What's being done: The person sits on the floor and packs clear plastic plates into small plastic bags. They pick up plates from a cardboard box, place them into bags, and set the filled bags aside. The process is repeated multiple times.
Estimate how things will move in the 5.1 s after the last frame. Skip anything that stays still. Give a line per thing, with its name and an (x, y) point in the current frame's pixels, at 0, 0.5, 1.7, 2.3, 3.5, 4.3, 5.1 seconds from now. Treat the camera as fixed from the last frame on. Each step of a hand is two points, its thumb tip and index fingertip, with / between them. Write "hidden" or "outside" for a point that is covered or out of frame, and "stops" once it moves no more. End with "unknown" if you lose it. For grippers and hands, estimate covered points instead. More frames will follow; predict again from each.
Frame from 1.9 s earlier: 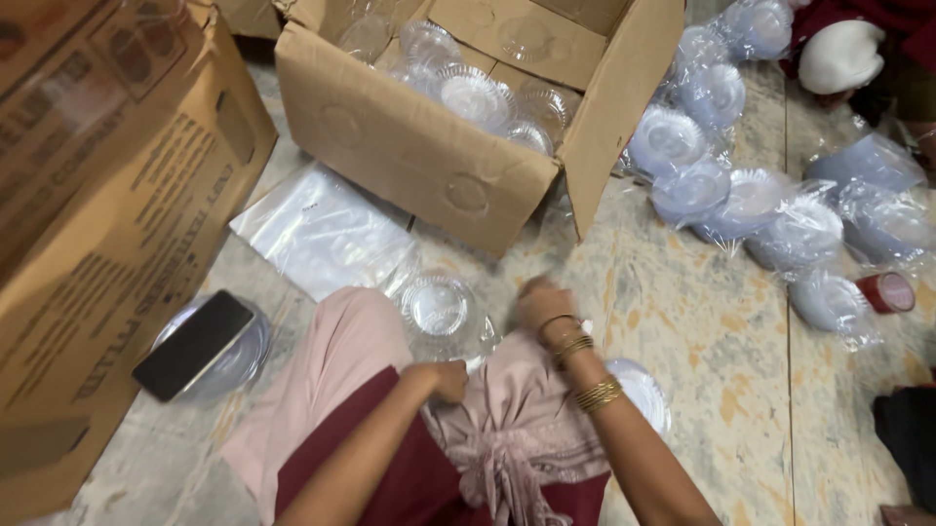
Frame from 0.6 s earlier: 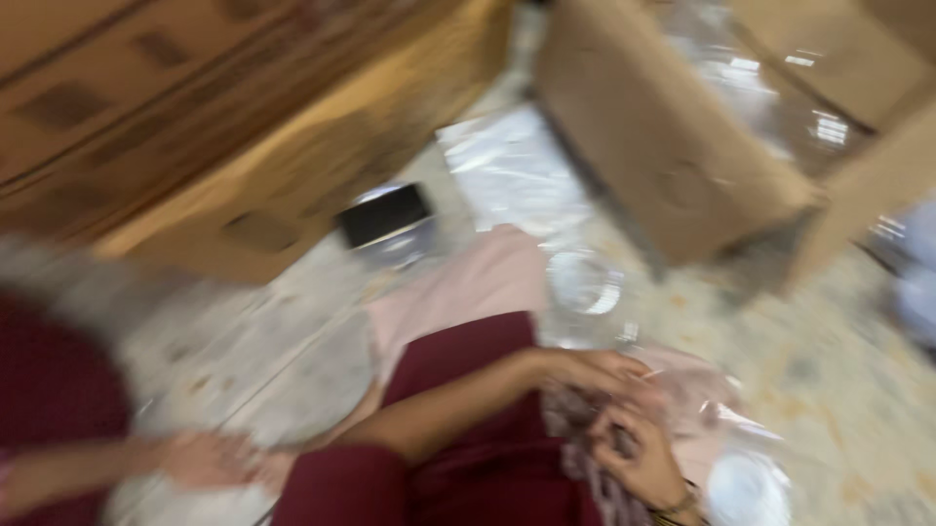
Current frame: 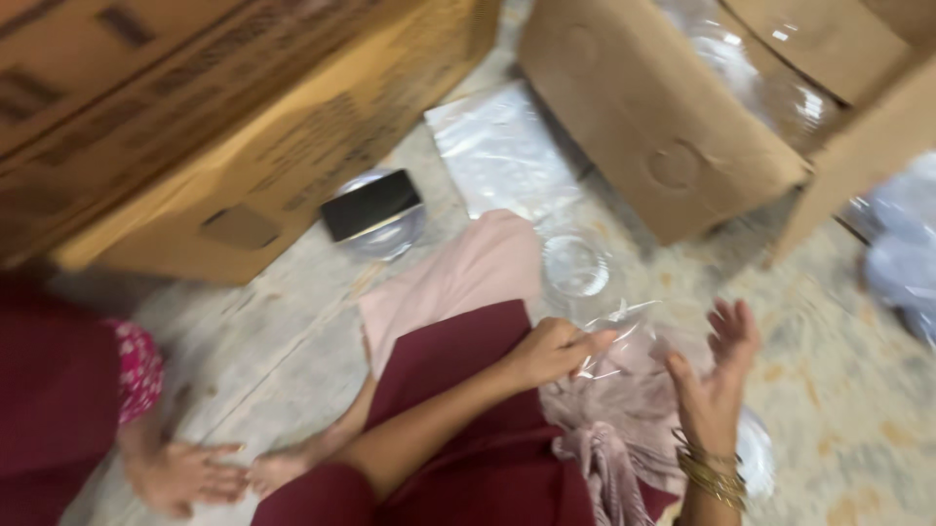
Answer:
clear plastic bag: (632, 348) (626, 372) (633, 341) (592, 342) (578, 328) (615, 365) (620, 343)
thick stack of clear plastic plates: (752, 454) (752, 454) (752, 454) (752, 454) (752, 454) (705, 437) (727, 441)
left hand: (609, 340)/(577, 371) (569, 310)/(579, 312) (582, 302)/(564, 252) (544, 295)/(541, 320) (531, 309)/(509, 306) (595, 332)/(614, 327) (606, 303)/(620, 304)
right hand: (669, 354)/(740, 308) (696, 349)/(693, 346) (669, 354)/(653, 363) (618, 369)/(685, 319) (601, 382)/(608, 372) (704, 438)/(714, 436) (719, 449)/(763, 449)

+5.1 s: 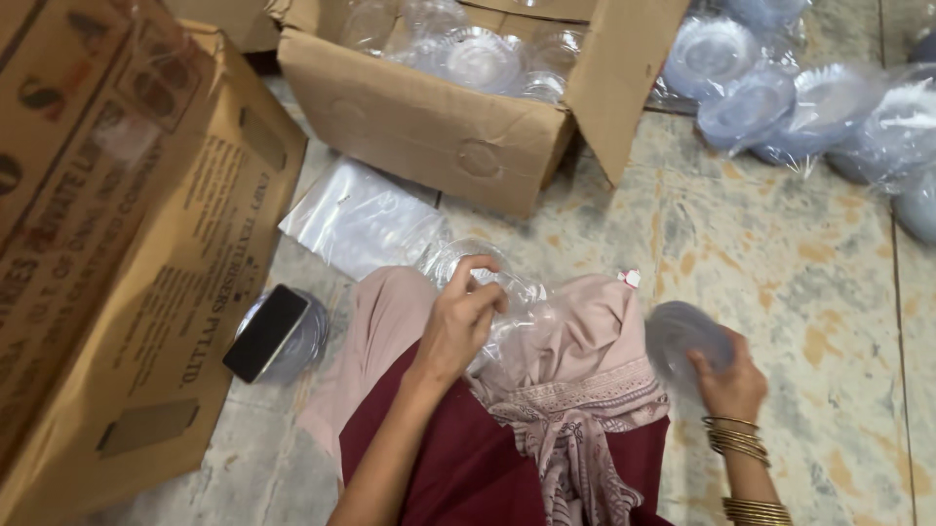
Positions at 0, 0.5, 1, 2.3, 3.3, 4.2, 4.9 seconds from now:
clear plastic bag: (515, 329) (525, 290) (586, 308) (562, 335) (544, 325) (548, 325) (582, 316)
thick stack of clear plastic plates: (687, 345) (664, 330) hidden (593, 440) (633, 431) (595, 413) (596, 394)
left hand: (487, 302)/(495, 297) (484, 267)/(495, 241) (547, 323)/(572, 307) (531, 318)/(586, 294) (593, 375)/(628, 341) (567, 375)/(602, 351) (522, 325)/(524, 316)
right hand: (691, 354)/(724, 332) (678, 318)/(698, 302) unknown

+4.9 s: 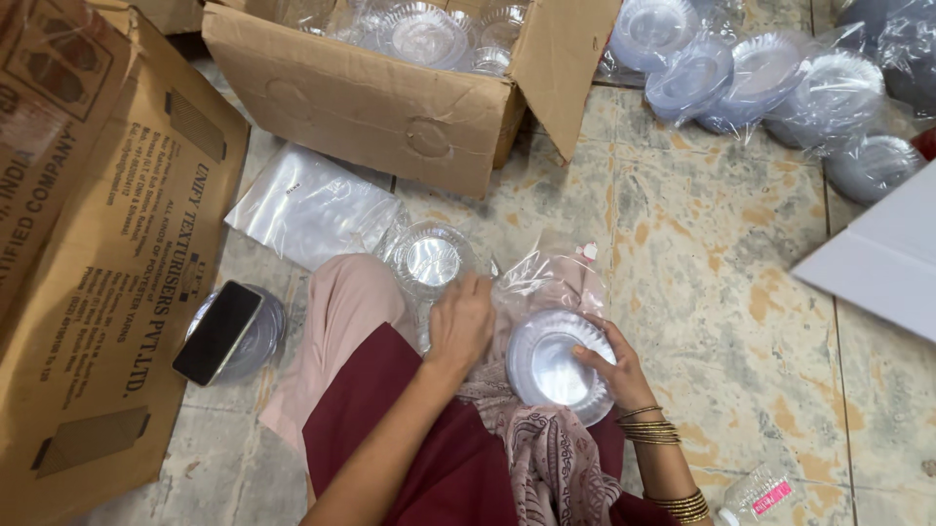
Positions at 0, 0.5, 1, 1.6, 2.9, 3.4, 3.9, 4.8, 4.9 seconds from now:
clear plastic bag: (544, 292) (550, 290) (560, 298) (554, 293) (554, 321) (527, 305) (516, 302) (542, 293) (563, 299)
thick stack of clear plastic plates: (562, 367) (564, 371) (560, 375) (562, 373) (563, 339) (527, 310) (514, 302) (540, 288) (558, 289)
left hand: (485, 305)/(486, 296) (511, 283)/(494, 283) (538, 278)/(519, 273) (517, 272)/(526, 277) (513, 373)/(511, 372) (551, 320)/(529, 307) (595, 323)/(599, 321) (574, 373)/(577, 350) (561, 393)/(562, 386)
right hand: (575, 351)/(582, 318) (577, 353)/(581, 320) (569, 360)/(570, 326) (572, 356)/(576, 321) (585, 329)/(598, 306) (548, 325)/(579, 293) (551, 327)/(572, 297) (582, 297)/(580, 281) (601, 306)/(593, 292)

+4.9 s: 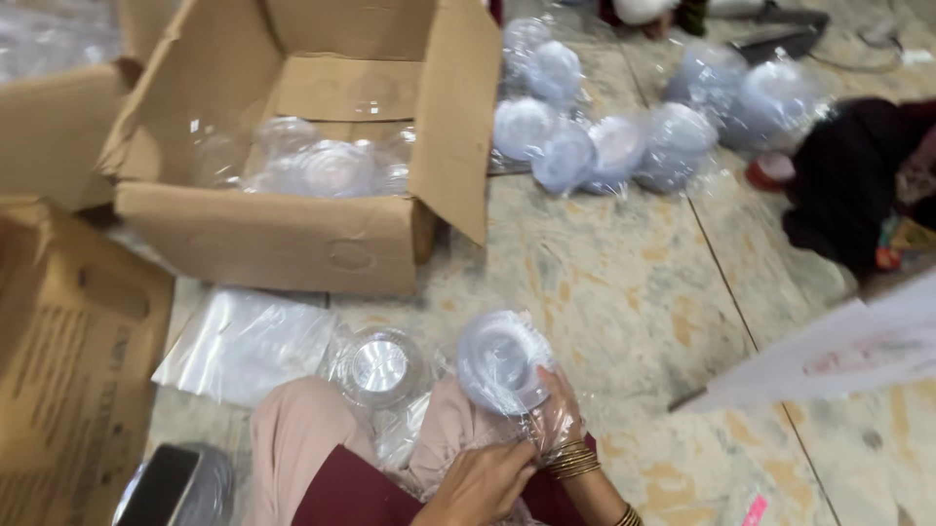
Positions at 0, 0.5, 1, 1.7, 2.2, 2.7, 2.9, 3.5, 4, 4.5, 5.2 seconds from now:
clear plastic bag: (509, 371) (588, 337) (593, 341) (599, 287) (594, 220) stops
thick stack of clear plastic plates: (505, 362) (588, 333) (593, 337) (599, 282) (594, 217) stops
thin stack of clear plastic plates: (376, 365) (376, 365) (376, 365) (376, 365) (376, 365) (376, 365) (376, 365) (376, 365) (395, 352) (411, 332) (411, 349)
left hand: (526, 468)/(526, 461) (372, 473)/(375, 454) (372, 467)/(369, 453) (375, 462)/(371, 448) (377, 469)/(373, 453) (380, 450)/(374, 437) (381, 446)/(376, 435) (382, 431)/(354, 406) (371, 354)/(332, 331) (362, 329)/(375, 327) (385, 363)/(388, 347)
right hand: (546, 369)/(537, 357) (615, 345)/(610, 343) (651, 404)/(653, 399) (589, 309)/(588, 298) (599, 244)/(597, 233) (590, 295)/(592, 284) (587, 314)/(583, 304) (455, 333)/(459, 302) (409, 344)/(421, 321) (424, 321)/(426, 304) (442, 327)/(445, 307)

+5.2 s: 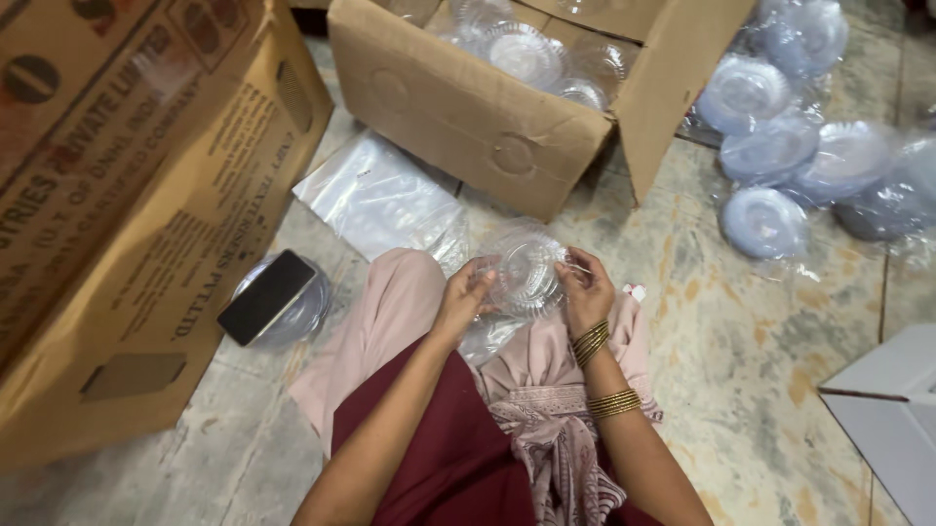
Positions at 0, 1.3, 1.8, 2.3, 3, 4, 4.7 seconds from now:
thin stack of clear plastic plates: (522, 272) (506, 272) (569, 348) (527, 318) (547, 325) (690, 335) (690, 335)
clear plastic plate: hidden hidden hidden (711, 349) (685, 334) hidden hidden
open brown cardboard box: (519, 76) (519, 76) (519, 76) (519, 76) (519, 76) (519, 76) (540, 13)
left hand: (492, 273)/(497, 260) (475, 274)/(483, 263) (536, 326)/(547, 320) (510, 307)/(520, 303) (516, 297)/(539, 310) (554, 312)/(561, 297) (508, 142)/(515, 125)
right hand: (557, 265)/(568, 247) (716, 369)/(720, 365) (646, 370)/(643, 363) (740, 390)/(757, 387) (705, 361)/(709, 356) (727, 366)/(709, 357) (600, 243)/(655, 188)

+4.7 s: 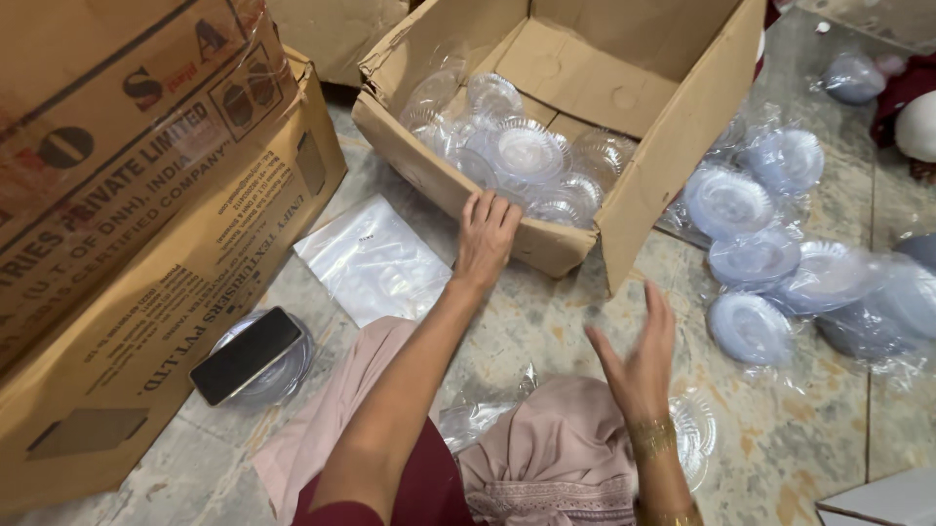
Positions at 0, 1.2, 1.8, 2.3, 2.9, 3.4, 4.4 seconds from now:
open brown cardboard box: (548, 124) (543, 150) (540, 164) (552, 152) (548, 136) (550, 207) (550, 207)
loose bunch of clear plastic plates: hidden (424, 163) (424, 163) (446, 164) (477, 338) (499, 378) (546, 423)
left hand: (509, 225)/(517, 212) (484, 168)/(473, 162) (510, 206)/(481, 173) (461, 155)/(446, 145) (439, 326)/(447, 313) (471, 370)/(473, 347) (516, 397)/(512, 388)
right hand: (589, 334)/(644, 289) (504, 325)/(501, 313) (507, 339)/(501, 321) (509, 334)/(506, 311) (574, 275)/(596, 257) (588, 334)/(604, 312) (692, 466)/(705, 451)

